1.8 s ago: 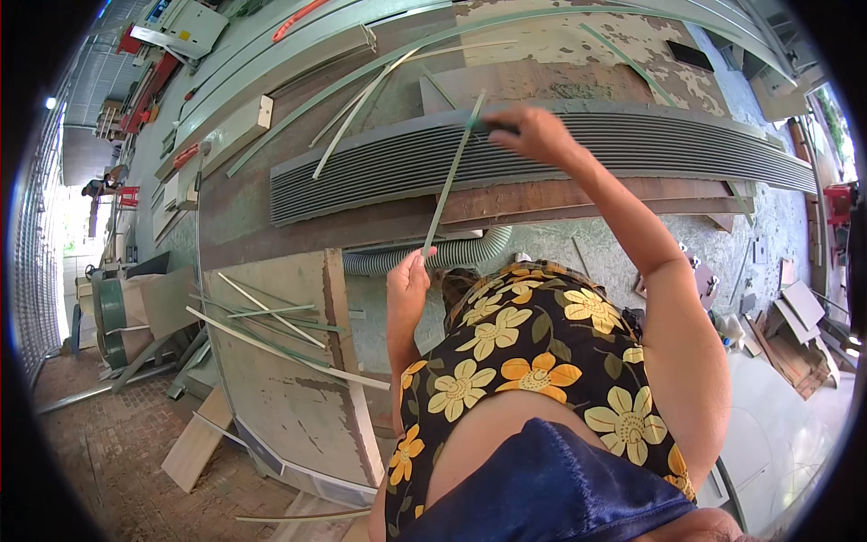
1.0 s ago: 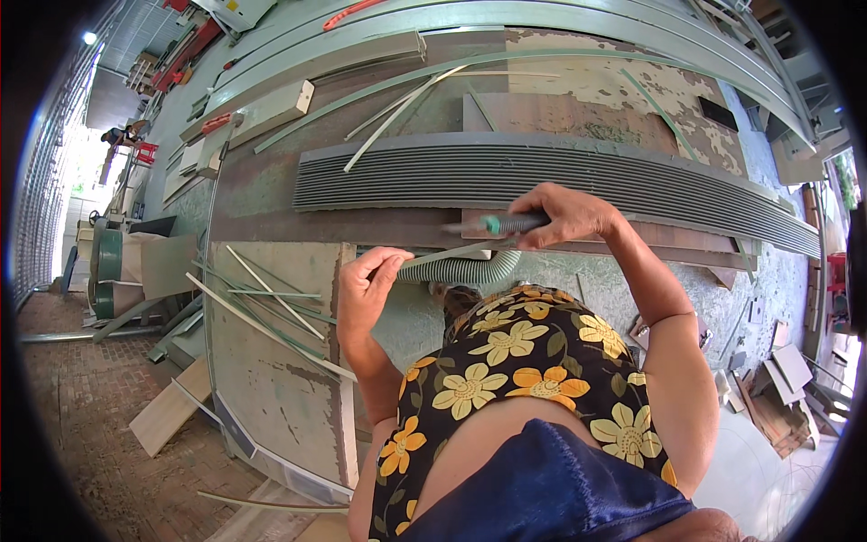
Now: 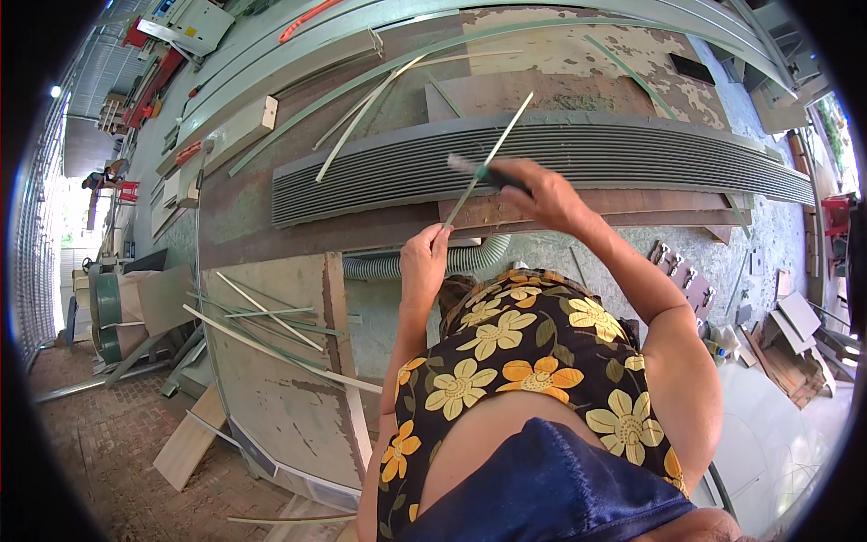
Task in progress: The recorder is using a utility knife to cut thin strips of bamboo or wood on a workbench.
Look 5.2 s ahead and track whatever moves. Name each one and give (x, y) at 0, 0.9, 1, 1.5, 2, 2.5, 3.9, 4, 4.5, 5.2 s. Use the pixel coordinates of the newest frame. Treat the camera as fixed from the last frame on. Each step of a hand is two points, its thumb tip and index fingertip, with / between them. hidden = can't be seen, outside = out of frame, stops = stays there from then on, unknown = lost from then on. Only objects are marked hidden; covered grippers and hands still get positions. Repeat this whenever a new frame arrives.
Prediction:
green and black utility knife: (493, 176) (511, 146) (551, 114) (545, 119) (508, 150) (557, 114) (527, 151) (510, 182) (525, 160) (569, 124)
thin green and cream strip: (488, 160) (480, 166) (478, 165) (473, 174) (472, 174) (476, 173) (483, 181) stops
left hand: (446, 229)/(445, 227) (435, 235)/(433, 235) (432, 237)/(432, 234) (424, 248)/(423, 245) (421, 247)/(421, 246) (421, 250)/(420, 246) (421, 251)/(420, 251) (420, 248)/(422, 249) (418, 250)/(420, 253) (424, 250)/(430, 258)
right hand: (503, 191)/(499, 162) (525, 161)/(516, 141) (547, 129)/(543, 113) (548, 128)/(545, 111) (520, 158)/(511, 140) (556, 119)/(557, 105) (540, 170)/(533, 148) (531, 187)/(520, 166) (540, 175)/(532, 153) (566, 131)/(568, 117)

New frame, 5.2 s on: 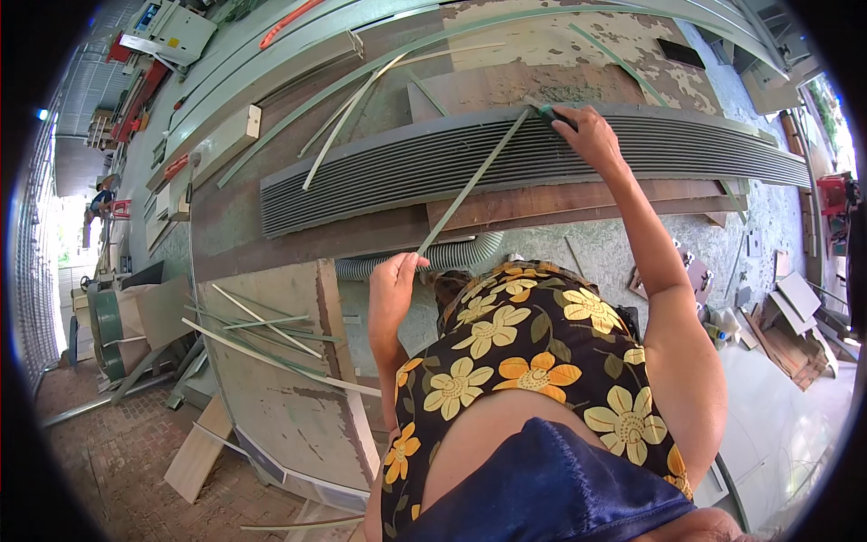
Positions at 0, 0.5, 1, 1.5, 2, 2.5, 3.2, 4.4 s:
green and black utility knife: (555, 117) (502, 140) (515, 125) (501, 133) (539, 108) (557, 94) (561, 99) (562, 100)
thin green and cream strip: (474, 180) (460, 176) (455, 180) (451, 179) (458, 179) (412, 176) (249, 348) hidden
thin green and cream strip: (343, 118) (343, 118) (343, 118) (343, 118) (343, 118) (343, 118) (343, 118) (363, 116)
left hand: (414, 254)/(421, 262) (414, 253)/(420, 264) (415, 256)/(419, 258) (408, 258)/(414, 260) (416, 260)/(420, 260) (386, 267)/(391, 265) (280, 351)/(272, 365) (340, 190)/(341, 183)
right hand: (553, 124)/(554, 109) (516, 154)/(508, 135) (522, 137)/(518, 117) (509, 149)/(505, 133) (536, 114)/(538, 100) (556, 101)/(562, 87) (562, 108)/(565, 85) (561, 110)/(568, 89)

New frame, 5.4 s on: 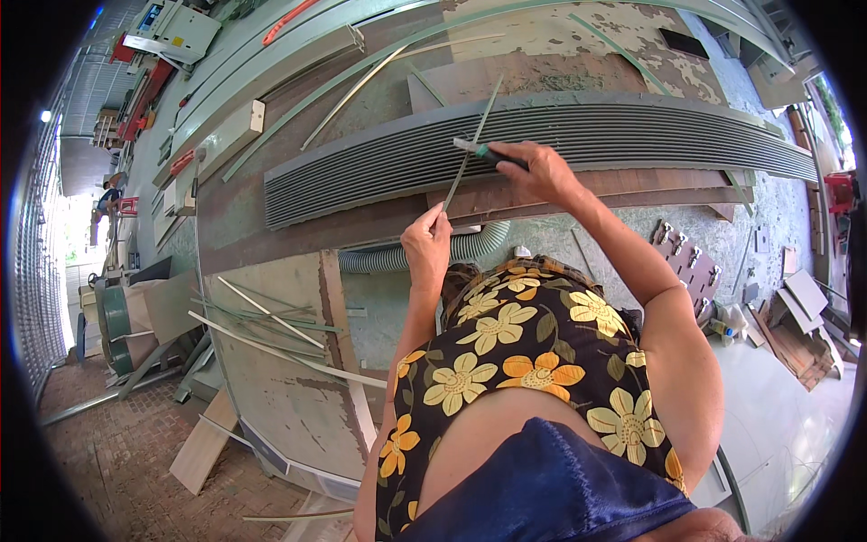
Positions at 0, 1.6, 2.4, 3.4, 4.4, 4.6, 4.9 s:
green and black utility knife: (490, 153) (476, 175) (470, 171) (508, 114) (512, 108) (450, 203) (482, 120)
thin green and cream strip: (474, 142) (462, 153) (454, 158) (449, 165) (448, 169) (432, 166) (435, 170)
left hand: (441, 213)/(439, 201) (435, 227)/(435, 215) (426, 225)/(426, 213) (418, 237)/(415, 226) (411, 245)/(409, 227) (415, 245)/(414, 225) (419, 248)/(417, 227)
right hand: (500, 170)/(490, 145) (492, 190)/(479, 168) (485, 181)/(474, 163) (510, 123)/(509, 110) (512, 116)/(510, 100) (467, 207)/(454, 184) (484, 129)/(483, 114)

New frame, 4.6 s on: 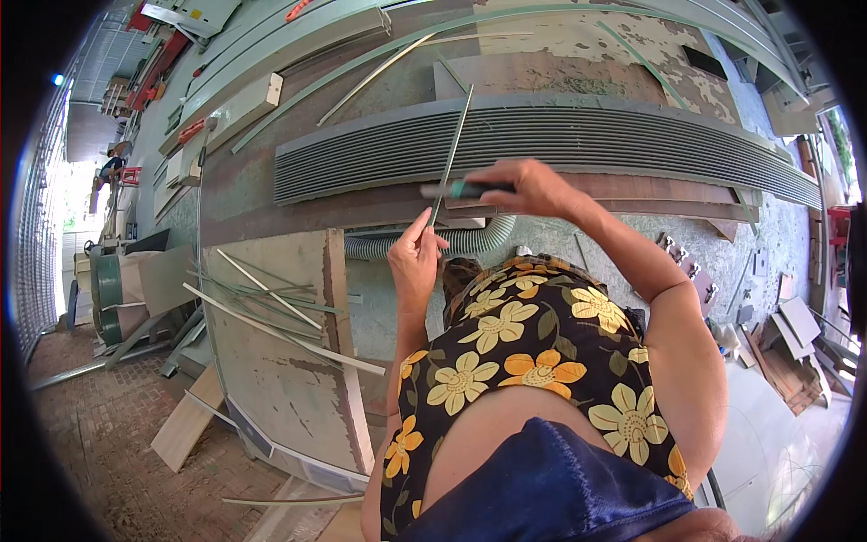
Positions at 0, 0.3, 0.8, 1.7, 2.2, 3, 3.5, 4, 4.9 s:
green and black utility knife: (469, 190) (507, 112) (521, 85) (509, 101) (531, 118) (528, 105) (518, 111) (509, 118) (545, 101)
thin green and cream strip: (452, 152) (455, 156) (453, 159) (514, 117) (480, 150) stops
left hand: (429, 229)/(429, 209) (432, 232)/(432, 211) (424, 235)/(423, 214) (467, 220)/(475, 209) (447, 213)/(446, 208) (445, 209)/(440, 199) (443, 203)/(438, 194) (442, 203)/(437, 193) (438, 209)/(435, 190)
right hand: (486, 195)/(474, 172) (508, 122)/(508, 107) (519, 94)/(524, 78) (513, 115)/(505, 133) (537, 136)/(538, 104) (536, 115)/(533, 98) (527, 124)/(520, 108) (521, 130)/(515, 112) (549, 111)/(542, 93)

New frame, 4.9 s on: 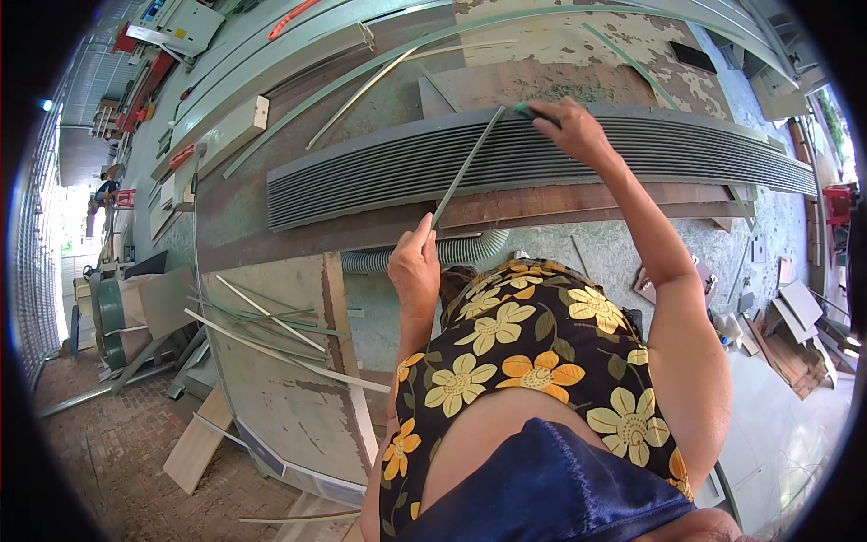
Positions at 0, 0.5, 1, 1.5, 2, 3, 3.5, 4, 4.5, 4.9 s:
green and black utility knife: (530, 112) (482, 168) (548, 101) (583, 100) (583, 100) (581, 100) (528, 137) (475, 190) (534, 89) (486, 154)
thin green and cream strip: (466, 165) (465, 167) (401, 161) (257, 320) hidden hidden hidden hidden hidden hidden
thin green and cream strip: (358, 93) (358, 93) (358, 93) (358, 93) (367, 86) (307, 105) (465, 145) (474, 150) (469, 156) (468, 162)
left hand: (430, 232)/(426, 213) (432, 233)/(426, 223) (386, 238)/(383, 230) (283, 335)/(270, 344) (330, 143)/(321, 131) (285, 194)/(296, 198) (423, 215)/(437, 224) (436, 231)/(438, 230) (429, 235)/(431, 235) (420, 242)/(413, 233)
right hand: (535, 123)/(527, 104) (505, 167)/(491, 145) (553, 112)/(552, 92) (585, 109)/(586, 87) (584, 113)/(589, 91) (580, 112)/(587, 88) (535, 155)/(532, 124) (494, 205)/(479, 180) (535, 95)/(534, 85) (504, 165)/(492, 148)

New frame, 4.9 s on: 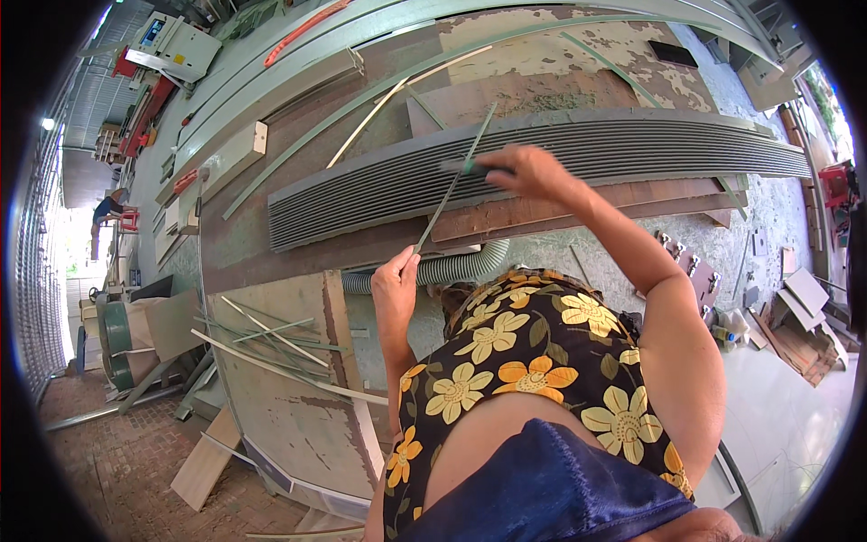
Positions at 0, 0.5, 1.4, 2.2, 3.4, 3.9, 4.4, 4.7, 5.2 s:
green and black utility knife: (474, 168) (520, 117) (520, 124) (483, 152) (433, 199) (494, 110) (507, 143) (464, 208) (483, 152)
thin green and cream strip: (457, 176) (455, 176) (445, 178) (445, 177) (466, 199) (488, 116) (466, 165) (466, 164) (457, 168)
left hand: (415, 255)/(408, 247) (412, 255)/(408, 248) (393, 258)/(390, 251) (399, 257)/(397, 251) (380, 259)/(362, 233) (474, 238)/(470, 224) (439, 244)/(448, 244) (436, 243)/(437, 243) (428, 248)/(429, 247)
right hand: (491, 178)/(480, 162) (521, 125)/(520, 111) (523, 139)/(520, 117) (496, 167)/(481, 146) (470, 216)/(458, 192) (474, 119)/(475, 117) (505, 160)/(513, 134) (483, 225)/(468, 197) (497, 162)/(488, 144)

